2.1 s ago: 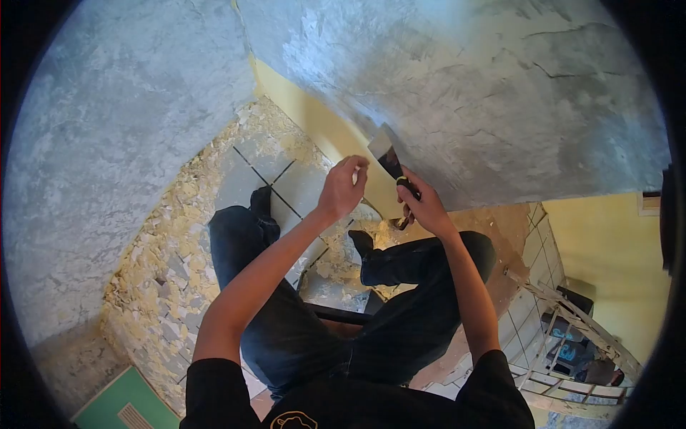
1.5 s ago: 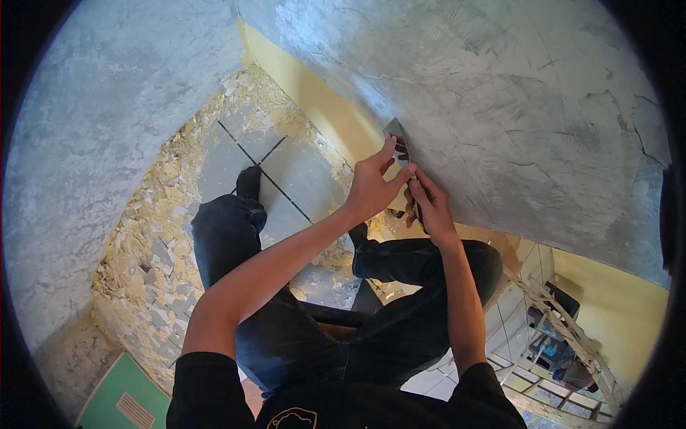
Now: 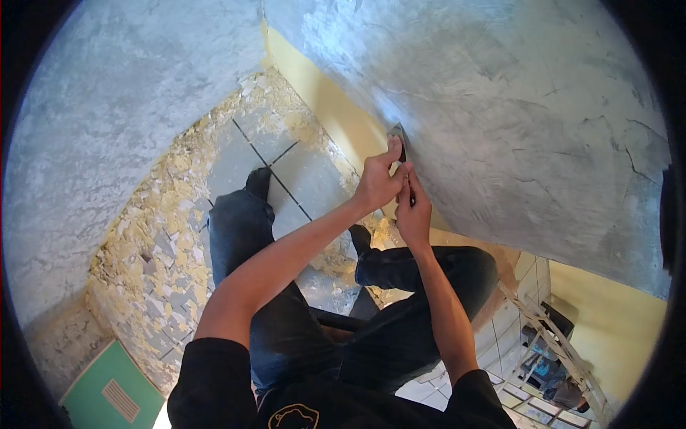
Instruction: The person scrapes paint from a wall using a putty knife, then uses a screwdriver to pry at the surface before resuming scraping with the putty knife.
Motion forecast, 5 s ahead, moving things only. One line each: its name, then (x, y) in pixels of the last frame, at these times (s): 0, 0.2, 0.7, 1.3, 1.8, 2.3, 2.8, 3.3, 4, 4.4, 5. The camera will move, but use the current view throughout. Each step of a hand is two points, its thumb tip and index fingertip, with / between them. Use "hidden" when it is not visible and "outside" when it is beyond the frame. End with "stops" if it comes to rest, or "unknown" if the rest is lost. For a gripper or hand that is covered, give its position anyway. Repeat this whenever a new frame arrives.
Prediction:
putty knife with black and yellow handle: (403, 160) (404, 164) (400, 159) (399, 158) (397, 157) (396, 155) (397, 160) (396, 152) (396, 153) (389, 143) (387, 139)
left hand: (407, 166)/(397, 141) (407, 163)/(397, 134) (403, 163)/(394, 134) (403, 162)/(394, 134) (402, 161)/(394, 132) (398, 152)/(389, 125) (400, 156)/(390, 125) (399, 155)/(392, 129) (399, 154)/(392, 128) (395, 147)/(387, 122) (390, 146)/(383, 119)
right hand: (402, 184)/(405, 170) (401, 186)/(406, 169) (398, 183)/(404, 166) (397, 182)/(404, 162) (395, 181)/(403, 162) (394, 175)/(403, 154) (393, 181)/(403, 159) (392, 179)/(400, 160) (389, 173)/(399, 151) (390, 171)/(400, 151) (383, 167)/(392, 147)

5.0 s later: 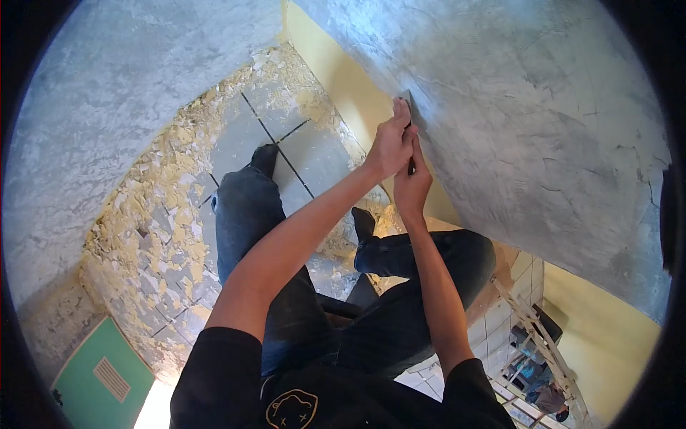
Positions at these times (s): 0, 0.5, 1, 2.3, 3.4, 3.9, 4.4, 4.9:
putty knife with black and yellow handle: (409, 128) (412, 130) (435, 169) (430, 165) (428, 161) (427, 157) stops
left hand: (413, 135)/(408, 107) (411, 126)/(406, 97) (439, 176)/(432, 144) (434, 165)/(428, 133) (429, 160)/(421, 130) (430, 164)/(425, 133) (426, 156)/(419, 127) (427, 154)/(420, 124)
right hand: (403, 155)/(413, 136) (404, 155)/(417, 133) (431, 192)/(436, 176) (423, 183)/(433, 163) (422, 182)/(432, 161) (421, 185)/(430, 166) (421, 179)/(430, 161) (415, 172)/(426, 152)

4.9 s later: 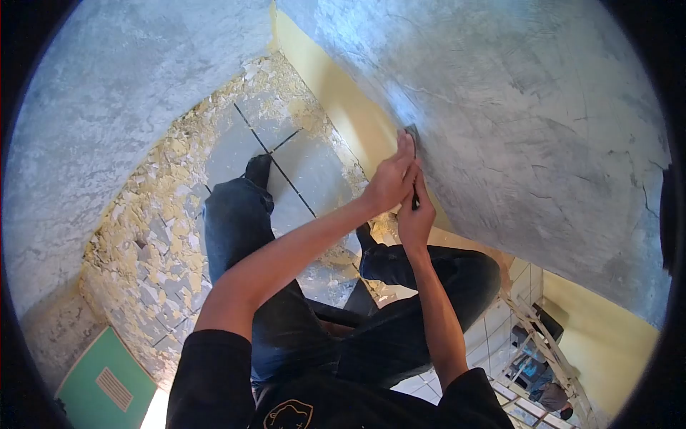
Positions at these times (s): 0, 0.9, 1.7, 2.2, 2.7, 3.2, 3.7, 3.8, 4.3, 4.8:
putty knife with black and yellow handle: (414, 163) (407, 151) (407, 149) (409, 151) (407, 150) (401, 142) (396, 138) (402, 142) (399, 184) (409, 216)
left hand: (416, 163)/(409, 133) (413, 157)/(402, 130) (412, 154)/(402, 124) (408, 145)/(398, 116) (409, 144)/(399, 117) (405, 137)/(395, 117) (399, 130)/(391, 112) (406, 133)/(396, 113) (391, 150)/(388, 144) (394, 170)/(393, 167)
right hand: (405, 181)/(416, 160) (403, 176)/(413, 156) (404, 174)/(415, 154) (399, 170)/(411, 149) (396, 169)/(408, 148) (391, 162)/(400, 143) (390, 161)/(401, 141) (394, 162)/(405, 143) (395, 205)/(404, 181) (413, 237)/(415, 216)

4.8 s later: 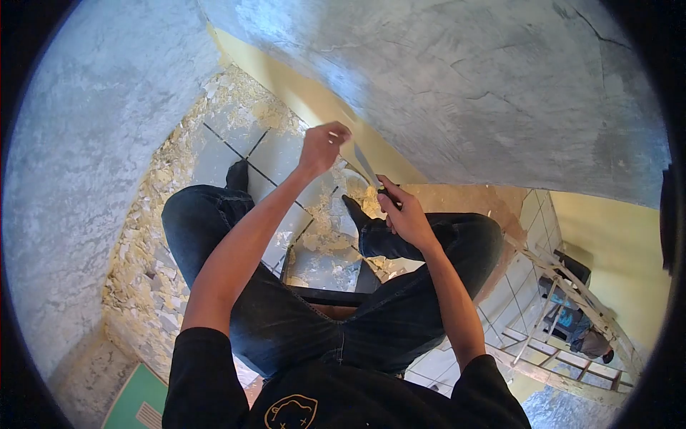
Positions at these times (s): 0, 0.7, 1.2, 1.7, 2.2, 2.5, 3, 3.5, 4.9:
putty knife with black and yellow handle: (372, 176) (408, 173) (405, 172) (401, 165) (401, 166) (394, 158) (391, 156) stops
left hand: (348, 137)/(348, 134) (409, 179)/(397, 149) (413, 179)/(398, 145) (407, 168)/(394, 137) (405, 174)/(396, 142) (398, 160)/(387, 128) (396, 161)/(387, 128) (393, 159)/(383, 126) (386, 152)/(377, 122)
right hand: (381, 196)/(380, 175) (409, 197)/(410, 178) (410, 184)/(398, 177) (405, 181)/(399, 175) (403, 184)/(396, 175) (397, 175)/(393, 166) (392, 172)/(391, 163) (390, 172)/(389, 160) (385, 172)/(385, 162)

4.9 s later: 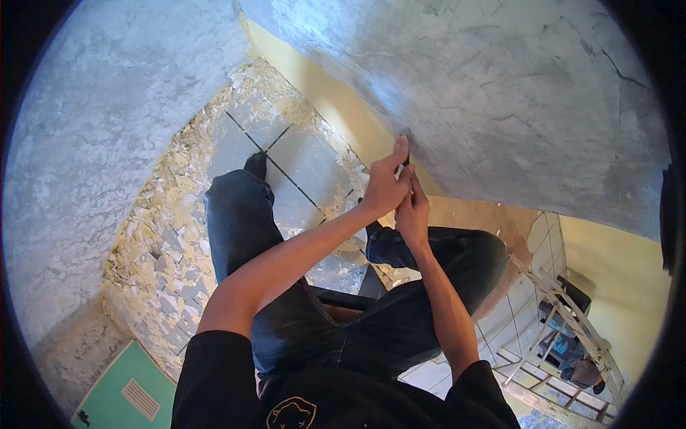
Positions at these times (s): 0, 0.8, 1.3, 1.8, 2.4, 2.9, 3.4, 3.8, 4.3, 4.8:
putty knife with black and yellow handle: (407, 164) (406, 163) (401, 158) (400, 153) (405, 161) (399, 158) (398, 157) (398, 154) (399, 152) (392, 142)
left hand: (407, 161)/(401, 131) (406, 160)/(401, 130) (405, 154)/(399, 123) (403, 153)/(396, 123) (404, 149)/(402, 121) (401, 156)/(395, 124) (400, 155)/(393, 124) (397, 153)/(392, 121) (397, 145)/(392, 113) (390, 136)/(383, 105)
right hand: (404, 180)/(404, 171) (403, 178)/(404, 166) (398, 175)/(407, 158) (395, 174)/(402, 156) (400, 174)/(404, 159) (394, 176)/(397, 163) (391, 174)/(397, 155) (389, 171)/(397, 152) (388, 169)/(395, 151) (385, 161)/(391, 147)

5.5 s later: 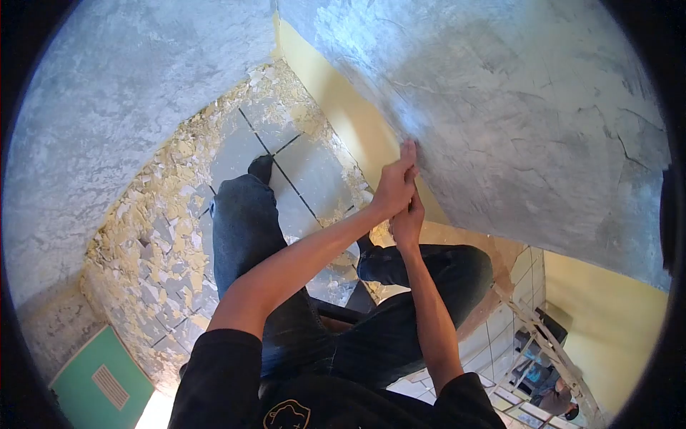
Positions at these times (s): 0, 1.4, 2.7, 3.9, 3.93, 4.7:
putty knife with black and yellow handle: (413, 173) (407, 167) (323, 103) (325, 96) (325, 96) (331, 97)
left hand: (407, 166)/(409, 139) (404, 164)/(405, 140) (300, 56)/(314, 53) (298, 51)/(315, 47) (299, 50)/(315, 48) (306, 51)/(322, 49)
right hand: (398, 182)/(405, 166) (386, 185)/(394, 170) (432, 318)/(413, 328) outside outside outside

